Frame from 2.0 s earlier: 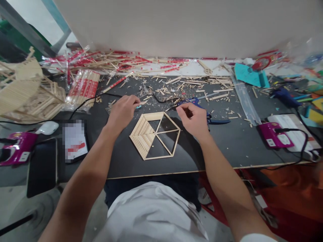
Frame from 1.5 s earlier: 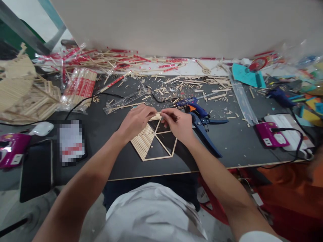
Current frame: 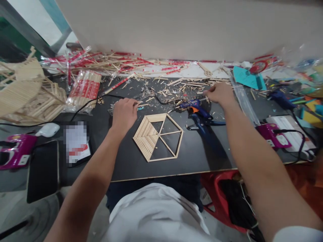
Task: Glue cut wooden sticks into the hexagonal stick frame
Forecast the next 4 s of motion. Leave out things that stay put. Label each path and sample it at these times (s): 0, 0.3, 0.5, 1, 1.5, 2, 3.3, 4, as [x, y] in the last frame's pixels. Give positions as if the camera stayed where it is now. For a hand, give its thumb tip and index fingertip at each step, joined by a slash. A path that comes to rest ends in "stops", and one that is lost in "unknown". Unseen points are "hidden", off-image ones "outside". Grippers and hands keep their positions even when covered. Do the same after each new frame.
short cut wooden stick: hidden hidden hidden hidden hidden hidden [164, 79] [156, 123]
short cut wooden stick: hidden hidden [208, 86] [159, 120] [156, 122] [158, 120] hidden hidden
left hand: [138, 105]/[139, 105] [140, 108]/[142, 107] [142, 109]/[144, 108] [149, 113]/[151, 114] [154, 114]/[153, 116] [143, 115]/[142, 117] [139, 110]/[137, 113] [153, 115]/[152, 118]

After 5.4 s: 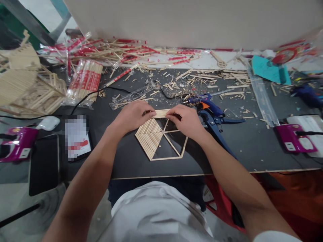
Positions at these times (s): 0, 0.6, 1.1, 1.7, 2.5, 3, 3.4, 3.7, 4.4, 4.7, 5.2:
left hand: [155, 113]/[154, 115] [153, 112]/[152, 114] [159, 113]/[159, 112] [165, 119]/[163, 107] [155, 108]/[156, 109] [155, 112]/[155, 112] [158, 116]/[156, 113] [159, 117]/[156, 112] [158, 113]/[157, 114] [159, 114]/[158, 114] [162, 118]/[160, 114]
right hand: [167, 116]/[166, 119] [167, 117]/[166, 120] [166, 116]/[167, 117] [164, 117]/[161, 112] [169, 116]/[170, 118] stops

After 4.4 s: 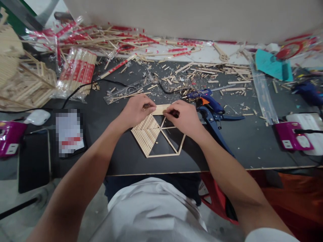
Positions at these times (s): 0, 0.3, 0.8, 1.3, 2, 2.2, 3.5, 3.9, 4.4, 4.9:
blue hot glue gun: [205, 96] [205, 96] [205, 96] [205, 96] [205, 96] [214, 85] [178, 103] [183, 103] [191, 101] [189, 102]
short cut wooden stick: [158, 113] [158, 113] [159, 112] [156, 111] hidden hidden [149, 89] stops
left hand: [155, 109]/[155, 110] [156, 109]/[155, 110] [159, 113]/[157, 110] [158, 113]/[157, 111] [159, 113]/[158, 116] [161, 113]/[159, 116] [149, 92]/[147, 94] [149, 93]/[147, 95] stops
right hand: [165, 114]/[166, 116] [164, 114]/[166, 116] [170, 114]/[166, 114] [176, 110]/[175, 109] [200, 101]/[208, 99] [204, 95]/[215, 92] [181, 113]/[180, 110] [181, 111]/[184, 106] [195, 109]/[193, 104] [193, 110]/[190, 104]

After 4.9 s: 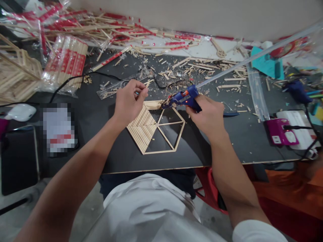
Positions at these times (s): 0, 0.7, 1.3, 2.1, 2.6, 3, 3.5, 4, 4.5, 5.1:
blue hot glue gun: [186, 97] [190, 96] [193, 96] [202, 88] [202, 92] stops
short cut wooden stick: [145, 85] [146, 87] [148, 89] [153, 95] [160, 108] [159, 108] stops
left hand: [146, 90]/[144, 92] [146, 91]/[144, 92] [147, 93]/[146, 93] [151, 98]/[152, 98] [156, 109]/[154, 110] [154, 107]/[153, 107] [148, 101]/[148, 101] [154, 106]/[150, 102] [155, 109]/[150, 103] [156, 109]/[150, 103]
right hand: [190, 106]/[187, 100] [195, 106]/[190, 100] [197, 105]/[192, 99] [195, 101]/[202, 101] [167, 107]/[165, 106] [165, 107]/[164, 110] [163, 109]/[161, 110] [163, 110]/[163, 110] [164, 110]/[162, 105] [164, 108]/[160, 105]

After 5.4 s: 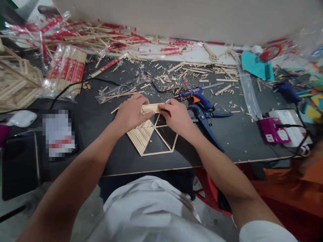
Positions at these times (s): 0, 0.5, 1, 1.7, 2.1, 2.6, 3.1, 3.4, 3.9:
left hand: [152, 112]/[148, 106] [152, 112]/[147, 107] [151, 111]/[148, 107] [144, 109]/[144, 106] [133, 94]/[136, 100] [134, 97]/[140, 97] [140, 102]/[140, 103] [142, 104]/[142, 107] [129, 93]/[133, 95]

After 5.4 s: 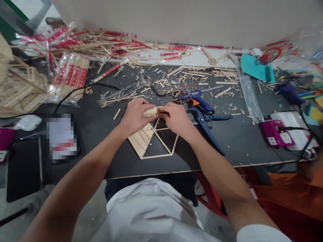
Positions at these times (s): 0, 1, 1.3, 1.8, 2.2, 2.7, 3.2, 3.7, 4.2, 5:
blue hot glue gun: [195, 97] [195, 97] [195, 97] [195, 97] [195, 97] [195, 97] [194, 97] [179, 96] [174, 98] [174, 98]
left hand: [156, 115]/[155, 109] [155, 116]/[155, 109] [154, 116]/[155, 110] [153, 116]/[153, 109] [153, 116]/[153, 109] [155, 118]/[155, 115] [155, 116]/[153, 118] [155, 116]/[153, 118] [155, 118]/[150, 117] [155, 118]/[148, 118]
right hand: [160, 114]/[157, 117] [160, 113]/[156, 116] [161, 114]/[156, 113] [160, 113]/[156, 115] [162, 115]/[156, 115] [175, 107]/[173, 103] [193, 102]/[198, 96] [181, 106]/[183, 97] [179, 107]/[178, 100] [179, 107]/[178, 99]

